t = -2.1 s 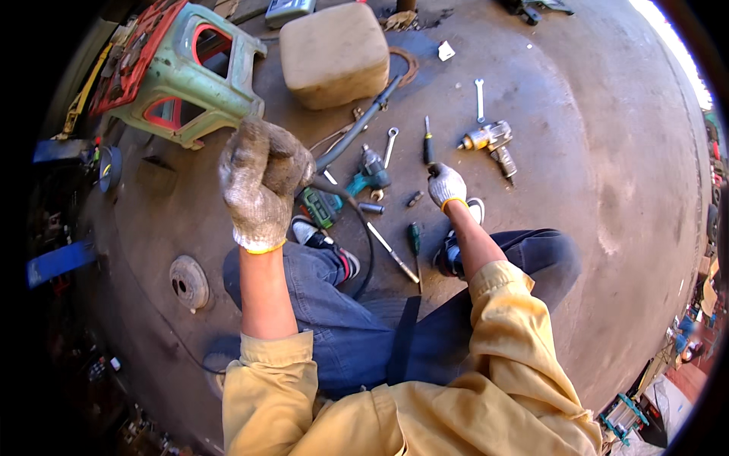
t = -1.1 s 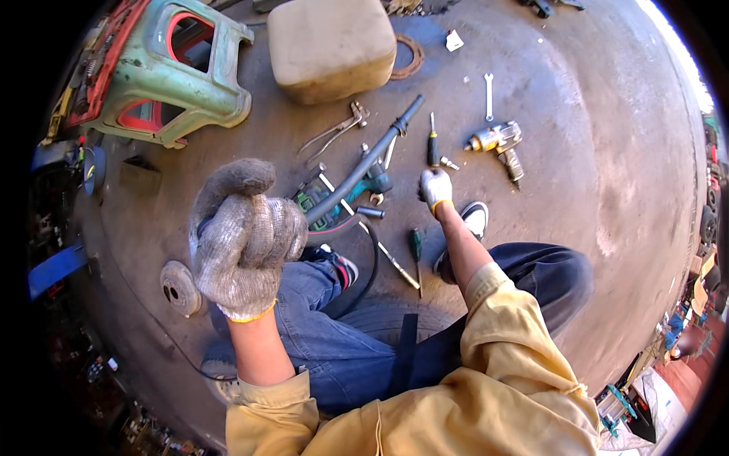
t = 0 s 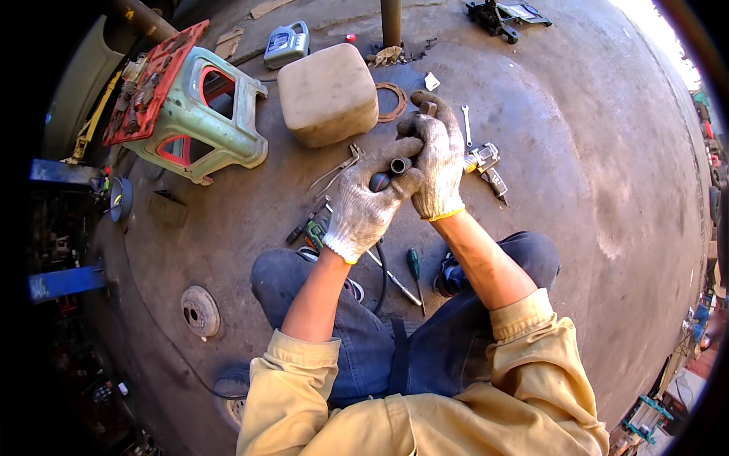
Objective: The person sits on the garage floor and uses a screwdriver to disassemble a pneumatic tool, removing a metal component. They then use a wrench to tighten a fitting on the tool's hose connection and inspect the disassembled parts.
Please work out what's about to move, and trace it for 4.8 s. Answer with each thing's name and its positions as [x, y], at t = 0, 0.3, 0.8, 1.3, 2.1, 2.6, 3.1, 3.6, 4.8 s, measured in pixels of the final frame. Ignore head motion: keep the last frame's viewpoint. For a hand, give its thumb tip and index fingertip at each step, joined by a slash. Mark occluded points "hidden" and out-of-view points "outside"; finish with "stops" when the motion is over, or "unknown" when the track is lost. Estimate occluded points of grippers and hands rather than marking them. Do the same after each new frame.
black rubber air hose: [390, 173] [383, 169] [368, 186] [363, 166] [369, 170] [364, 171] [388, 183] [312, 202] [369, 175]
metal quick coupler body: [427, 111] [417, 124] [401, 146] [402, 156] [410, 177] [397, 157] [401, 177] hidden hidden
silver hex coupler nut: hidden hidden [394, 141] [389, 154] [389, 163] [384, 164] hidden hidden [391, 166]
left hand: [424, 176]/[414, 150] [420, 173]/[407, 155] [364, 146]/[368, 146] [398, 167]/[389, 161] [399, 173]/[388, 163] [392, 178]/[380, 161] [407, 187]/[391, 177] [399, 194]/[389, 186] [404, 182]/[393, 159]
right hand: [416, 124]/[415, 101] [422, 118]/[409, 99] [403, 161]/[400, 123] [405, 171]/[392, 145] [410, 155]/[395, 158] [411, 162]/[399, 141] [414, 185]/[398, 160] [411, 187]/[396, 174] [412, 160]/[408, 185]

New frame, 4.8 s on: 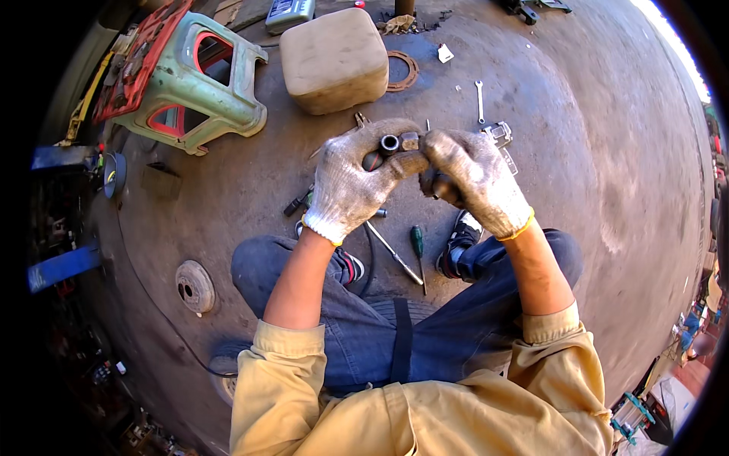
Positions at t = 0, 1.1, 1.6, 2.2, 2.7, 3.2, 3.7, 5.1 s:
black rubber air hose: [383, 149] [327, 176] [332, 179] [433, 194] [413, 171] [369, 151] [399, 157] [439, 180]
metal quick coupler body: hidden [444, 201] [455, 206] [486, 232] [480, 233] [462, 222] hidden [540, 160]
silver hex coupler nut: [409, 141] [431, 153] [449, 163] [480, 179] [469, 174] [449, 171] hidden hidden
left hand: [422, 161]/[410, 133] [417, 171]/[414, 152] [429, 182]/[420, 165] [445, 200]/[437, 184] [428, 176]/[425, 174] [357, 115]/[386, 123] [392, 129]/[414, 134] [422, 200]/[417, 186]
right hand: [435, 137]/[425, 163] [428, 163]/[428, 153] [437, 171]/[436, 160] [464, 194]/[457, 174] [464, 191]/[448, 168] [442, 183]/[431, 168] [402, 194]/[403, 164] [544, 120]/[539, 117]

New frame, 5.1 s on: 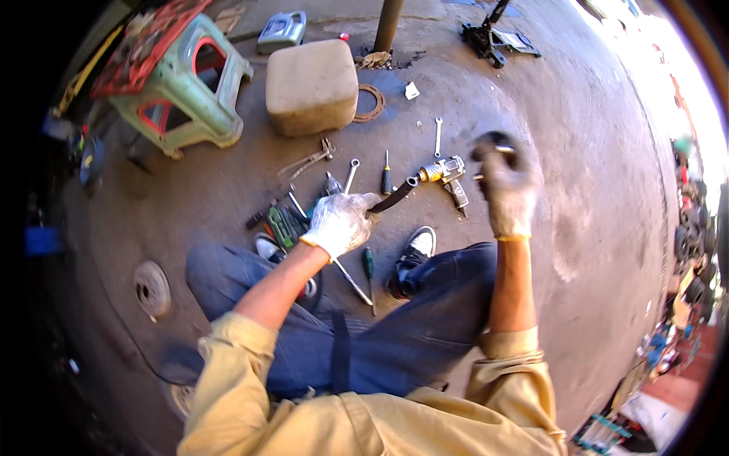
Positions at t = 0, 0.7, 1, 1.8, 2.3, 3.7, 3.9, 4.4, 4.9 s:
black rubber air hose: [391, 199] [359, 172] [373, 182] [356, 165] [341, 175] [375, 181] [377, 187] [379, 194] [355, 215]
metal quick coupler body: [480, 179] hidden hidden hidden hidden [408, 219] [404, 220] [397, 222] [392, 231]
small metal hose clamp: hidden [403, 97] [434, 122] stops
left hand: [374, 217]/[371, 204] [358, 195]/[353, 187] [365, 203]/[360, 195] [374, 179]/[369, 164] [322, 160]/[340, 165] [381, 190]/[381, 191] [373, 192]/[377, 193] [375, 203]/[372, 203] [384, 208]/[375, 203]
right hand: [485, 144]/[482, 143] [425, 83]/[412, 94] [391, 158]/[387, 151] [356, 182]/[363, 177] [415, 149]/[391, 151] [416, 187]/[393, 174] [408, 189]/[392, 178] [408, 189]/[393, 178] [399, 192]/[388, 198]

